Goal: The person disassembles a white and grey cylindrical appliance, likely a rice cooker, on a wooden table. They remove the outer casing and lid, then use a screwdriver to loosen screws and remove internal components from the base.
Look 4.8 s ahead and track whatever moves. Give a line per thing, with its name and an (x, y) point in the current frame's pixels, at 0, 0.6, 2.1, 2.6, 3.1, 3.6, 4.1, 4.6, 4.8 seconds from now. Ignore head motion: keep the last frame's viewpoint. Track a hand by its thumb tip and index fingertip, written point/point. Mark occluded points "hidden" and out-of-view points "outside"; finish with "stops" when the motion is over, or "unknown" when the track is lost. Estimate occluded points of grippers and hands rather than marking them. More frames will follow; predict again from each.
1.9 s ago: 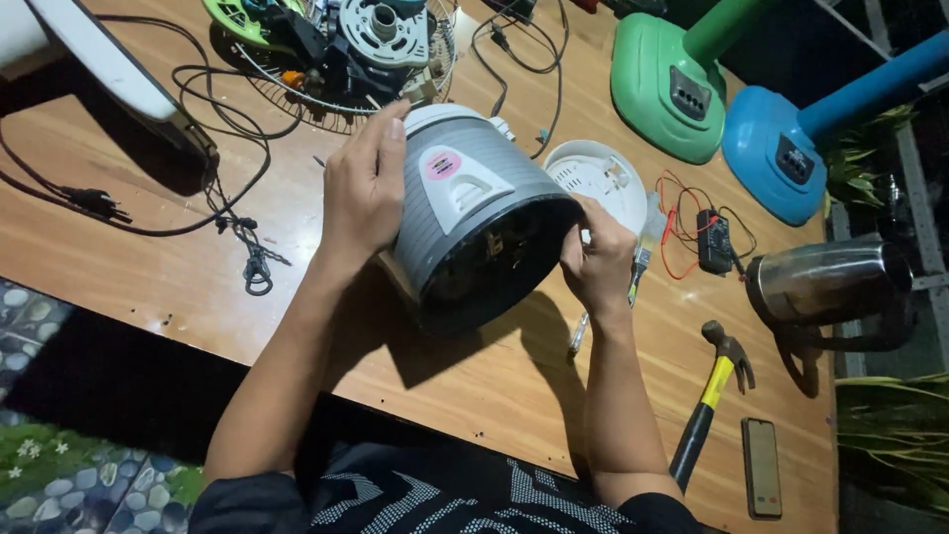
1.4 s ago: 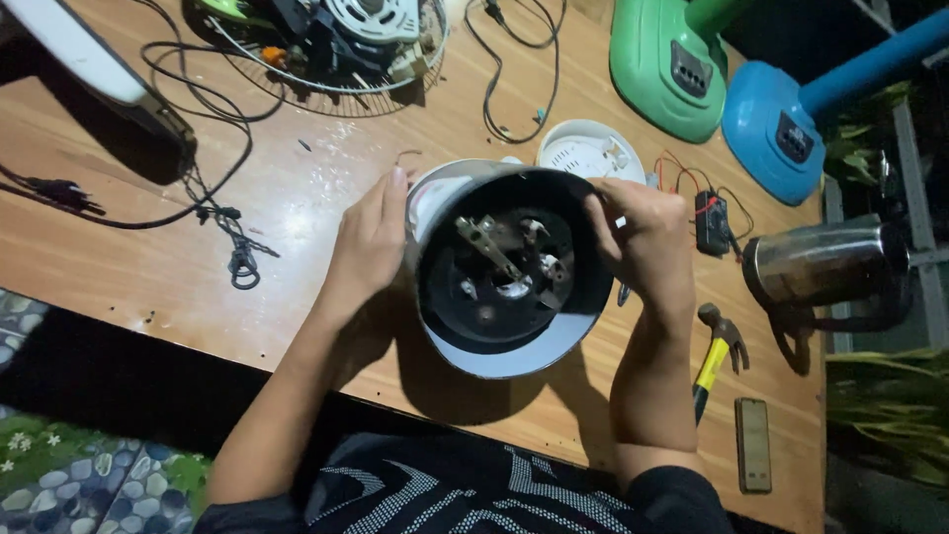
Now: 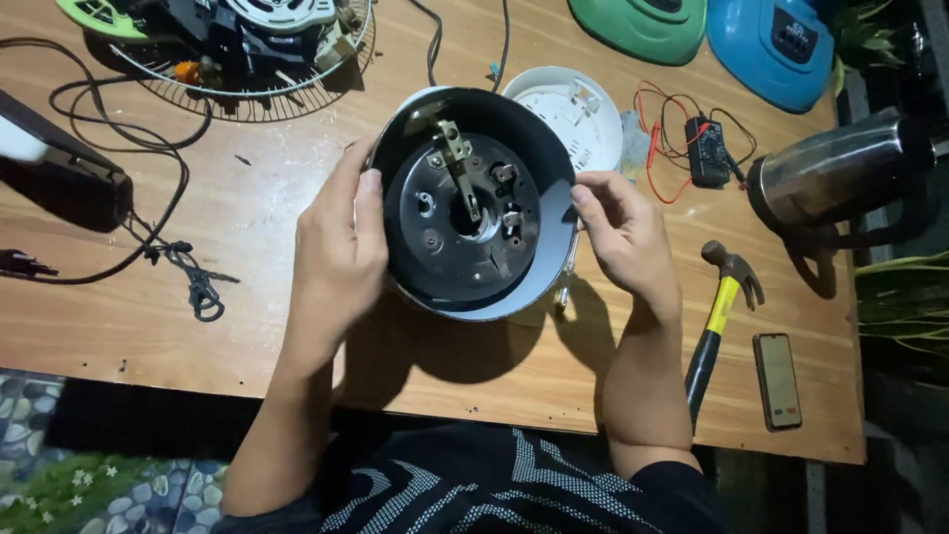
grey and white rice cooker body: (472, 205) (475, 203) (488, 194) (481, 193) (480, 191) (479, 192) (487, 187) (473, 205) (472, 202)
clear-handled tester screwdriver: (566, 279) (566, 279) (566, 279) (566, 279) (566, 279) (566, 279) (573, 265) (681, 219) (682, 179)
left hand: (370, 171)/(380, 132) (381, 215)/(370, 144) (398, 207)/(378, 146) (380, 209)/(378, 146) (391, 221)/(367, 160) (397, 224)/(386, 165) (406, 221)/(393, 160) (383, 230)/(368, 171) (379, 234)/(364, 172)
right hand: (579, 190)/(567, 180) (599, 208)/(603, 177) (562, 287)/(602, 212) (587, 304)/(602, 272) (631, 309)/(650, 288) (672, 315)/(688, 298) (589, 292)/(575, 274) (682, 213)/(726, 195) (693, 169)/(765, 138)

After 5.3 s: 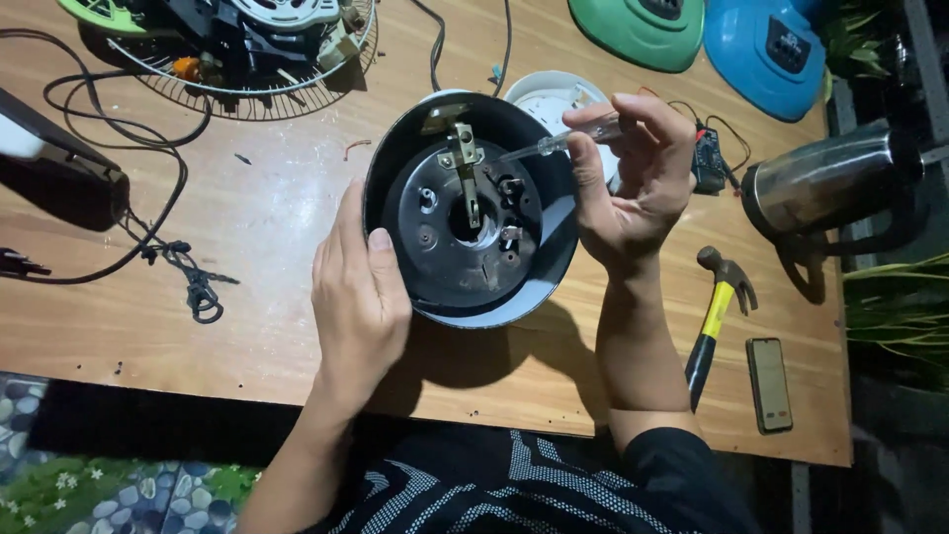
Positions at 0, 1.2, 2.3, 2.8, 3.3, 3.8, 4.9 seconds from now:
clear-handled tester screwdriver: (556, 142) (539, 140) (526, 146) (525, 138) (519, 146) (531, 147) (538, 142)
right hand: (571, 142)/(623, 102) (543, 143)/(591, 104) (505, 148)/(553, 111) (525, 134)/(582, 102) (495, 150)/(547, 115) (520, 144)/(573, 114) (531, 138)/(574, 100)

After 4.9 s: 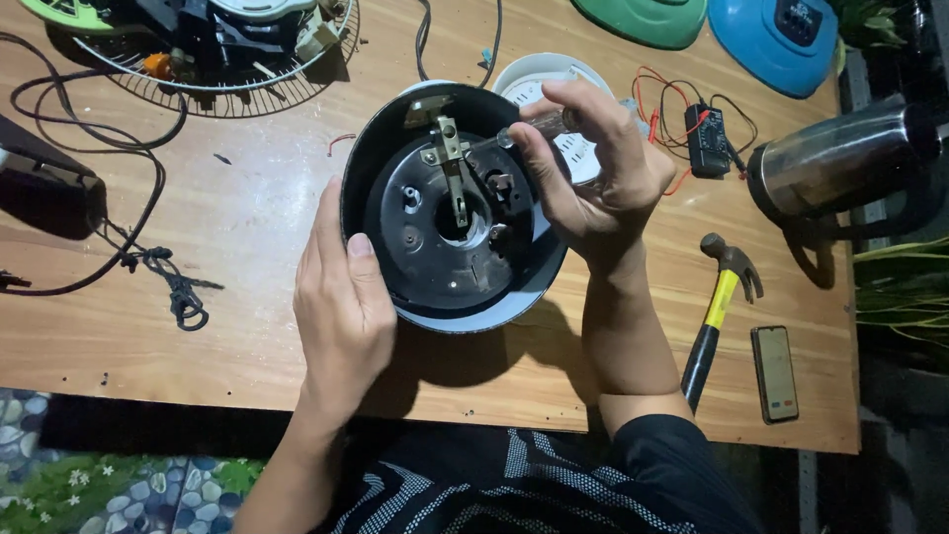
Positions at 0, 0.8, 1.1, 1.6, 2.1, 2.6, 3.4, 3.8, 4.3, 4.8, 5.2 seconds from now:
grey and white rice cooker body: (454, 206) (431, 195) (442, 205) (438, 210) (441, 212) (435, 212) (443, 211) stops
clear-handled tester screwdriver: (525, 131) (488, 127) (490, 119) (495, 110) (503, 110) (487, 107) (478, 129) (483, 125) (485, 133) (492, 129) (488, 136)
left hand: (360, 244)/(339, 179) (336, 241)/(321, 175) (348, 248)/(324, 181) (353, 259)/(324, 189) stops
right hand: (512, 128)/(554, 87) (487, 125)/(501, 71) (482, 103)/(515, 31) (477, 104)/(509, 40) (489, 128)/(519, 47) (475, 96)/(510, 12) (478, 120)/(491, 100) (467, 127)/(494, 106) (475, 142)/(488, 108) (483, 143)/(496, 102) (500, 150)/(492, 109)

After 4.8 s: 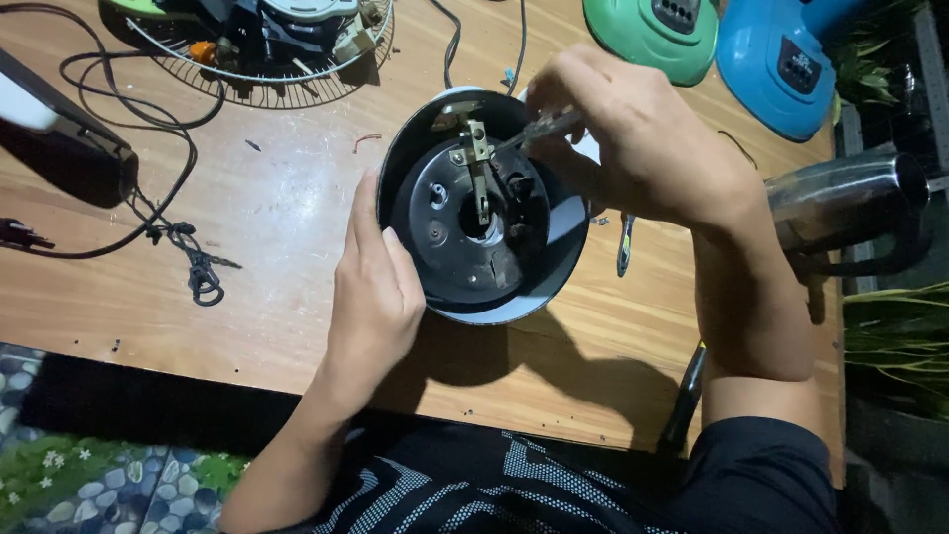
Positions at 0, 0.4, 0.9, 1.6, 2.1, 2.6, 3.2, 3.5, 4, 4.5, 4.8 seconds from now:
clear-handled tester screwdriver: (540, 129) (535, 136) (539, 129) (549, 133) (546, 131) (527, 139) (554, 117) (615, 106) (630, 165) (631, 163) (618, 125)
right hand: (529, 142)/(547, 104) (543, 151)/(544, 110) (540, 134)/(545, 108) (542, 147)/(539, 96) (542, 115)/(553, 97) (547, 139)/(546, 126) (549, 106)/(569, 65) (601, 102)/(587, 73) (494, 157)/(500, 150) (498, 156)/(502, 146) (579, 145)/(584, 129)

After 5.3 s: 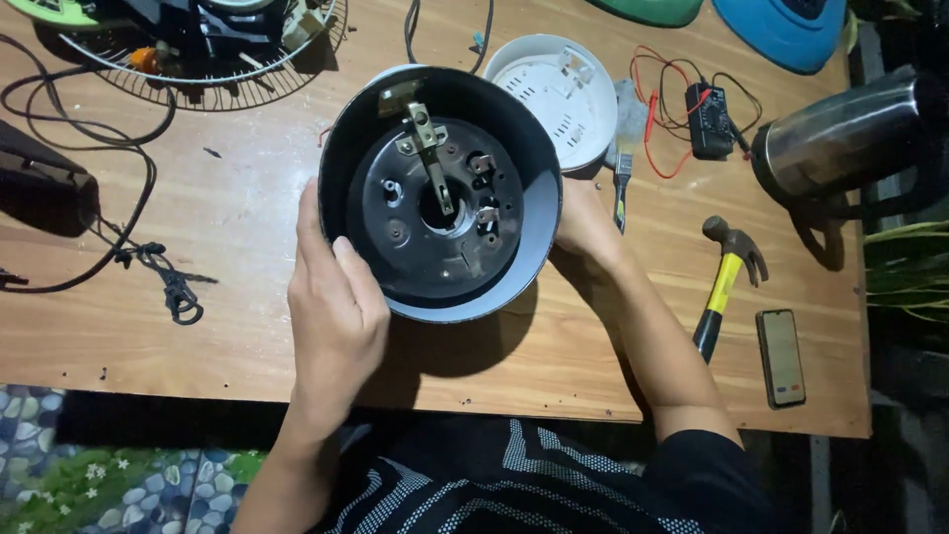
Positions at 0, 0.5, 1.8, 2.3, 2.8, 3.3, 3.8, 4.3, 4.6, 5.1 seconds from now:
grey and white rice cooker body: (440, 194) (445, 193) (429, 203) (436, 201) (434, 208) (431, 210) (424, 201) (415, 198) stops
clear-handled tester screwdriver: hidden hidden (484, 129) (488, 142) (488, 155) (483, 153) (473, 126) (431, 94) (420, 92) (419, 89)
left hand: (343, 246)/(315, 177) (346, 242)/(320, 173) (362, 204)/(329, 78) (409, 97)/(414, 113) (402, 101)/(437, 91) (401, 106)/(435, 78) (386, 97)/(421, 68) (370, 95)/(407, 68) (361, 93)/(398, 83) (356, 95)/(397, 69)
right hand: (512, 183)/(522, 174) (553, 200)/(550, 179) (506, 102)/(500, 94) (519, 117)/(519, 106) (514, 136)/(516, 122) (509, 136)/(511, 118) (476, 99)/(491, 70) (423, 49)/outside (409, 43)/outside (402, 42)/(409, 0)

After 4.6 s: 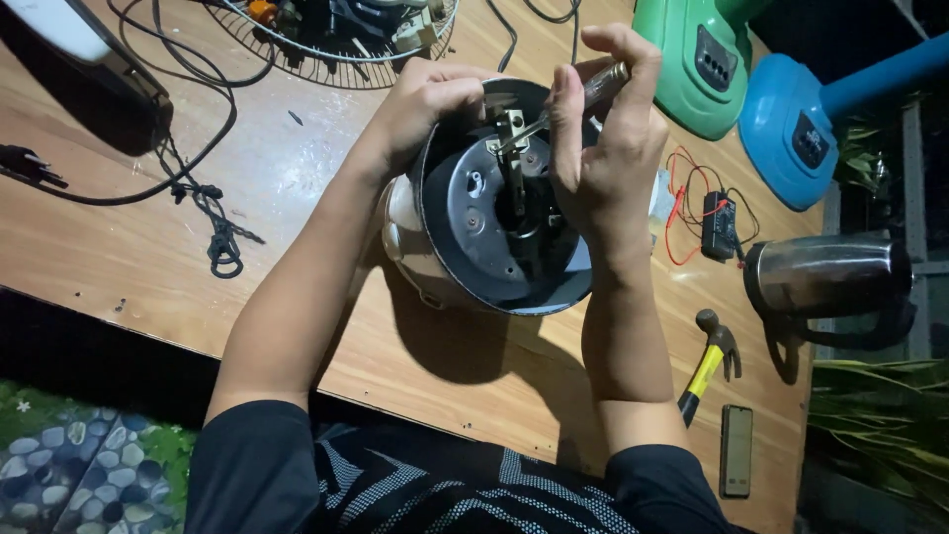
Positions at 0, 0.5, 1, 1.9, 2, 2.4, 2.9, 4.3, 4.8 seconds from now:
clear-handled tester screwdriver: (559, 113) (561, 110) (559, 103) (544, 101) (545, 100) (537, 102) (530, 96) (544, 96) (541, 100)
left hand: (472, 99)/(504, 101) (470, 99)/(508, 90) (466, 97)/(493, 93) (470, 97)/(503, 80) (466, 97)/(500, 79) (454, 88)/(476, 97) (450, 88)/(474, 97) (449, 89)/(446, 118) (448, 93)/(445, 122)
right hand: (563, 70)/(592, 31) (560, 68)/(590, 37) (543, 68)/(572, 48) (546, 58)/outside (539, 68)/(564, 8) (542, 71)/(550, 50) (527, 97)/(526, 63) (520, 103)/(542, 57) (531, 93)/(537, 60)

